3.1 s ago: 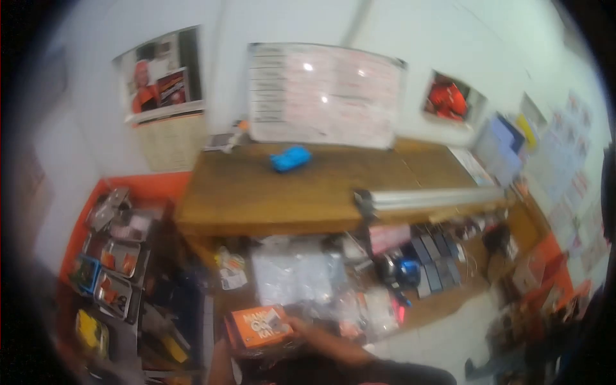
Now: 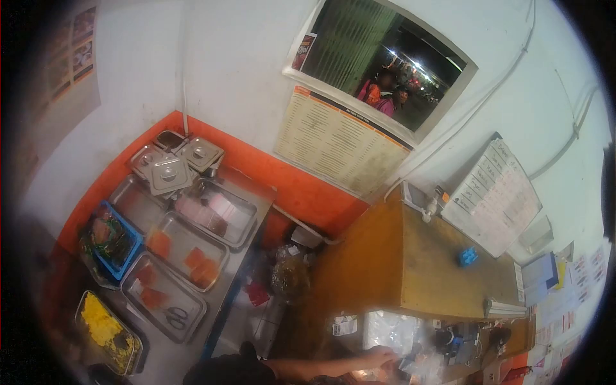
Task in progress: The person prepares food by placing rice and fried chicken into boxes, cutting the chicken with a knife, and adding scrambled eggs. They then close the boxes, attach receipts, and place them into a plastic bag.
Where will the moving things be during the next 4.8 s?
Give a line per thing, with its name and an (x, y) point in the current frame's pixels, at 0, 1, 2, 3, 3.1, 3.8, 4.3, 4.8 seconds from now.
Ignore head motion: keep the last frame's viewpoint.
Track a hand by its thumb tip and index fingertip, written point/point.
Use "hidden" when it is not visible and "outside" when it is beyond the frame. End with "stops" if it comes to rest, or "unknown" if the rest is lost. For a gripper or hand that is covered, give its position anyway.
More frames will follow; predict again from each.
orange printed food box: hidden hidden hidden (376, 379) (378, 377) outside stops
clear plastic bag: hidden (408, 379) (394, 379) (376, 378) (376, 378) outside stops
small folded white receipt: hidden hidden hidden hidden hidden (470, 380) (476, 374) (476, 364)

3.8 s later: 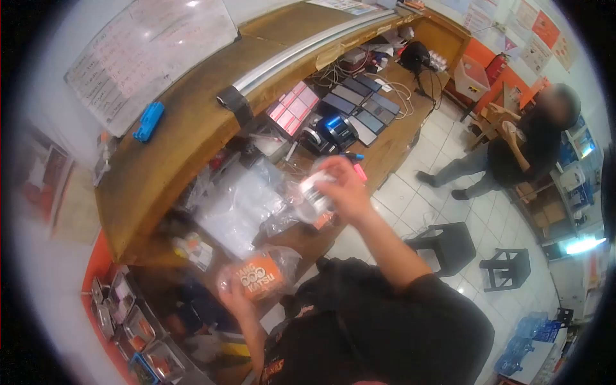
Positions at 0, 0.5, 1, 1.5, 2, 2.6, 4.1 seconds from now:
orange printed food box: (259, 275) (265, 273) (260, 275) (255, 278) (245, 285) (246, 284) (259, 281)
clear plastic bag: (267, 269) (272, 266) (266, 268) (262, 272) (245, 291) (249, 281) (253, 286)
small folded white receipt: (316, 193) (342, 160) (292, 166) (258, 182) (235, 284) (257, 282) hidden
left hand: (233, 276)/(229, 268) (243, 277)/(233, 269) (240, 279)/(229, 271) (231, 283)/(222, 271) (220, 299)/(208, 279) (230, 316)/(236, 307) (259, 293)/(260, 285)
right hand: (316, 188)/(320, 170) (347, 152)/(351, 141) (307, 161)/(294, 144) (276, 179)/(256, 160) (246, 275)/(229, 268) (257, 271)/(247, 264) (220, 212)/(213, 204)

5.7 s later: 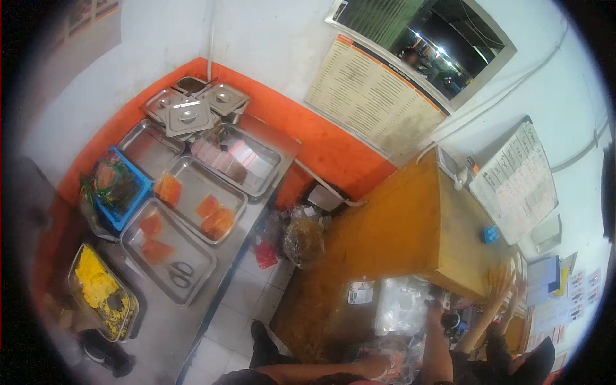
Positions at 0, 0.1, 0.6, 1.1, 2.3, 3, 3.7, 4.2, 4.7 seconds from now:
clear plastic bag: (389, 358) (390, 359) (384, 360) (388, 360) (399, 365) (406, 372) (393, 362) (394, 363) (389, 366)
left hand: (385, 371)/(388, 369) (386, 370)/(390, 369) (382, 369)/(386, 369) (385, 371)/(390, 369) (407, 378)/(406, 374) (391, 378)/(391, 376) (388, 374)/(392, 360) (393, 365)/(401, 353) (390, 369)/(392, 363)
right hand: (429, 300)/(429, 300) (425, 303)/(427, 301) (397, 300)/(398, 300) (444, 301)/(447, 295) (365, 359)/(359, 353) (416, 375)/(416, 368) (388, 369)/(396, 355) (392, 373)/(394, 361) (453, 297)/(451, 297)

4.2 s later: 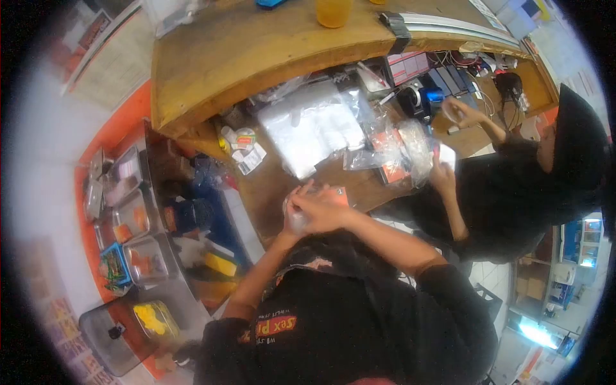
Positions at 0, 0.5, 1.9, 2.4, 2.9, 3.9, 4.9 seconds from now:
clear plastic bag: (310, 208) (320, 211) (305, 205) (305, 203) (307, 191) (299, 200) (299, 198)
left hand: (324, 208)/(324, 187) (326, 214)/(324, 205) (308, 212)/(304, 212) (304, 209)/(299, 198) (300, 222)/(306, 214) (304, 214)/(302, 208) (303, 216)/(303, 212)
right hand: (303, 225)/(290, 210) (375, 72)/(375, 74) (309, 197)/(305, 195) (307, 211)/(303, 201) (302, 198)/(304, 197) (311, 207)/(312, 201) (309, 209)/(309, 201)

